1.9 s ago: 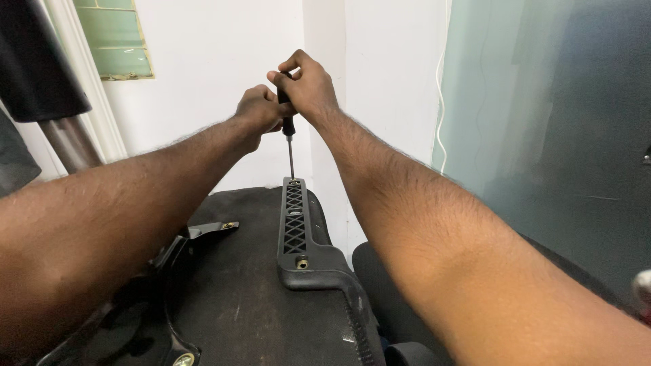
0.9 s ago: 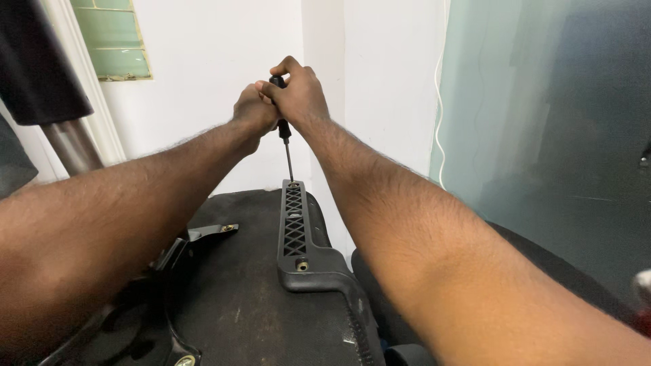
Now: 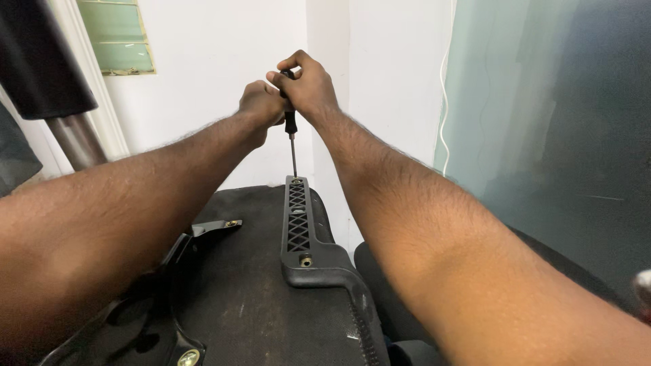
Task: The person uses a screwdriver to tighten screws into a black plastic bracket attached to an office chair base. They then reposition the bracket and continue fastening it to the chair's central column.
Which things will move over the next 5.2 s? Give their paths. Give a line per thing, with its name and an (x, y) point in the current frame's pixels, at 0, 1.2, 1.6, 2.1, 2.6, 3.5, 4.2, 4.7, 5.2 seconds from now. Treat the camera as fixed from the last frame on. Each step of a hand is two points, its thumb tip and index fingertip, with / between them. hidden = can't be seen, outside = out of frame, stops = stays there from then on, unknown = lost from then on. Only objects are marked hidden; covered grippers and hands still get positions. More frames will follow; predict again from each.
right hand: (272, 75)/(284, 71) (283, 78)/(278, 78) (282, 75)/(279, 79) (277, 80)/(283, 73) (278, 78)/(282, 79) (278, 78)/(283, 76) (285, 78)/(282, 78) (267, 78)/(284, 72) (289, 79)/(283, 78)

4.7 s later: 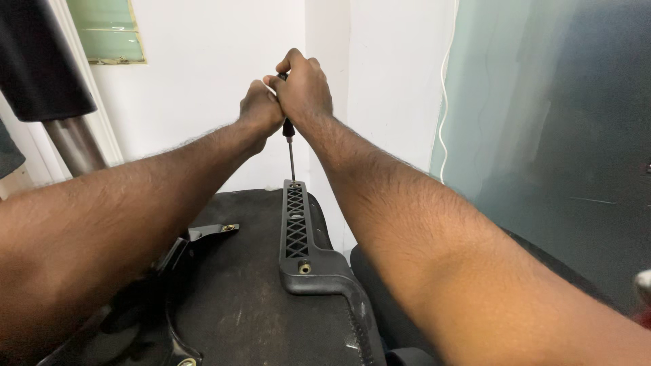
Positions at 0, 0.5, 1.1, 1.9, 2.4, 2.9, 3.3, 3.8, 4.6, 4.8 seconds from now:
left hand: (285, 102)/(276, 102) (291, 106)/(293, 111) (290, 112)/(276, 106) (295, 112)/(287, 110) (290, 98)/(296, 107) (294, 108)/(295, 116) (293, 113)/(287, 115) (299, 120)/(302, 126) (303, 122)/(303, 126) (308, 127)/(296, 127)
right hand: (268, 77)/(285, 71) (290, 79)/(283, 77) (266, 76)/(279, 73) (267, 80)/(284, 77) (281, 79)/(274, 78) (280, 78)/(291, 75) (278, 81)/(292, 72) (305, 81)/(303, 73) (304, 79)/(300, 71) (296, 74)/(299, 71)

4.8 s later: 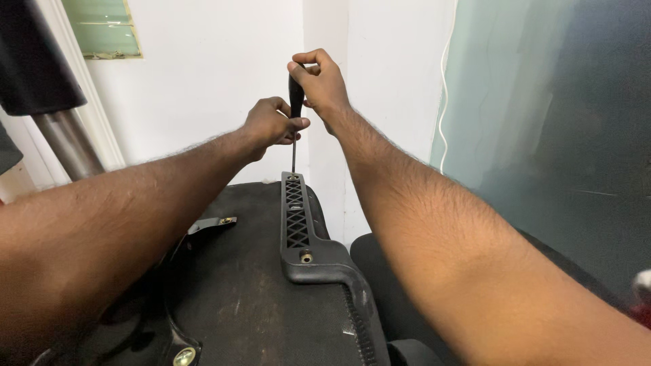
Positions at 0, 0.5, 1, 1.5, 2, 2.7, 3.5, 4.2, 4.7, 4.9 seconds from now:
black-handled screwdriver: (296, 115) (296, 116) (295, 117) (297, 118) (296, 116) (315, 120) (362, 108) (339, 195) (362, 218) (362, 214)
black plastic lattice armrest: (308, 253) (308, 253) (308, 253) (308, 253) (308, 253) (308, 253) (308, 253) (322, 248) (340, 252) (339, 253)
brass-colored screw: (293, 177) (291, 177) (291, 178) (293, 177) (293, 175) (299, 176) hidden hidden (204, 293) (165, 301)
left hand: (306, 121)/(294, 121) (295, 115)/(296, 117) (297, 113)/(300, 113) (297, 113)/(302, 111) (297, 112)/(300, 113) (303, 176)/(298, 174) (305, 172)/(288, 175) (292, 169)/(280, 179) (252, 272)/(235, 262) (269, 241)/(248, 242)
right hand: (293, 67)/(297, 63) (306, 65)/(296, 60) (304, 67)/(297, 65) (303, 67)/(300, 63) (299, 68)/(299, 60) (332, 78)/(328, 69) (361, 63)/(376, 49) (297, 182)/(313, 194) (308, 212)/(324, 218) (311, 215)/(323, 212)

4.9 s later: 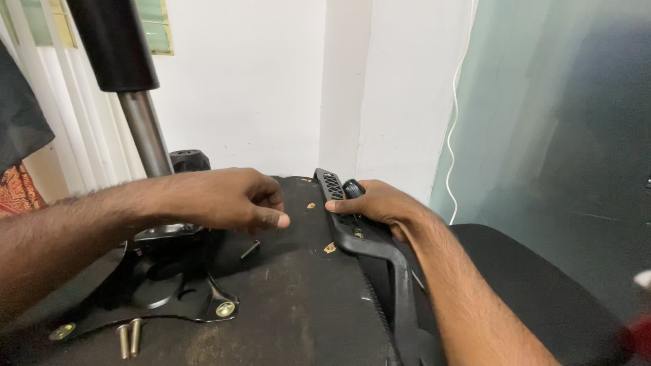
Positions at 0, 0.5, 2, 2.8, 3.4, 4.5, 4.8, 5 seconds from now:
black-handled screwdriver: (376, 211) (407, 187) (474, 283) (513, 309) (297, 194) (241, 205) (238, 206) (238, 200)
black plastic lattice armrest: (361, 238) (385, 211) (533, 239) (464, 272) (419, 249) stops
left hand: (292, 225)/(270, 226) (285, 205)/(270, 218) (431, 269)/(425, 246) (431, 255)/(418, 247) (156, 181)/(142, 208) (196, 211)/(191, 225) (195, 212)/(189, 222) (182, 217)/(184, 222)
right hand: (329, 207)/(339, 207) (362, 168)/(374, 177) (505, 242)/(522, 253) (520, 271)/(554, 276) (246, 154)/(252, 128) (163, 157)/(182, 168) (158, 163)/(177, 174) (159, 165)/(200, 149)

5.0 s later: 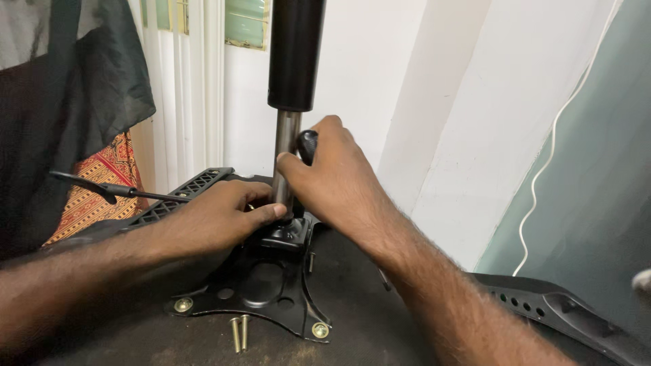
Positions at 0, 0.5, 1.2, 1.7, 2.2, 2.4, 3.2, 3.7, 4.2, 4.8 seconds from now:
black-handled screwdriver: (341, 203) (182, 117) (170, 129) (171, 129) (170, 130) (171, 129) (169, 123) (173, 128) stops
left hand: (285, 209)/(279, 212) (170, 132)/(187, 141) (167, 134)/(168, 127) (168, 130)/(171, 127) (173, 134)/(172, 137) (176, 132)/(173, 136) (185, 128)/(161, 125) (169, 109)/(174, 108) (158, 93)/(173, 105) (174, 109)/(165, 107)
right hand: (281, 158)/(312, 147) (148, 64)/(163, 31) (148, 93)/(161, 59) (148, 90)/(162, 57) (145, 85)/(160, 65) (150, 84)/(160, 68) (156, 79)/(157, 62) (167, 70)/(166, 65) (154, 69)/(164, 67) (155, 74)/(166, 68)

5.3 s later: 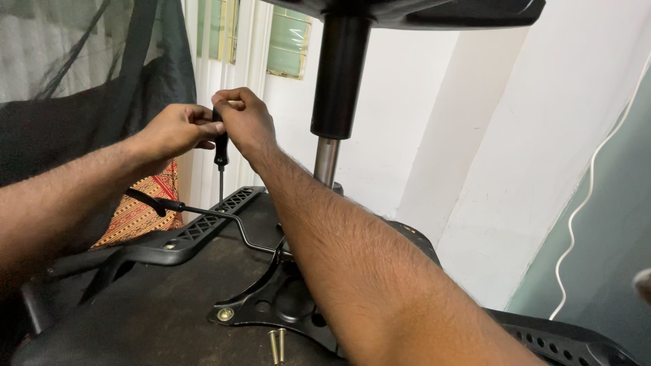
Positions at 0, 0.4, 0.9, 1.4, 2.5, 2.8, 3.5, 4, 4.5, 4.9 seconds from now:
left hand: (221, 125)/(224, 127) (227, 133)/(218, 126) (220, 129)/(226, 126) (229, 135)/(223, 131) (226, 142)/(227, 139) (232, 150)/(212, 141) (233, 146)/(227, 143) (231, 132)/(235, 137) (239, 142)/(222, 138) (230, 135)/(227, 136)

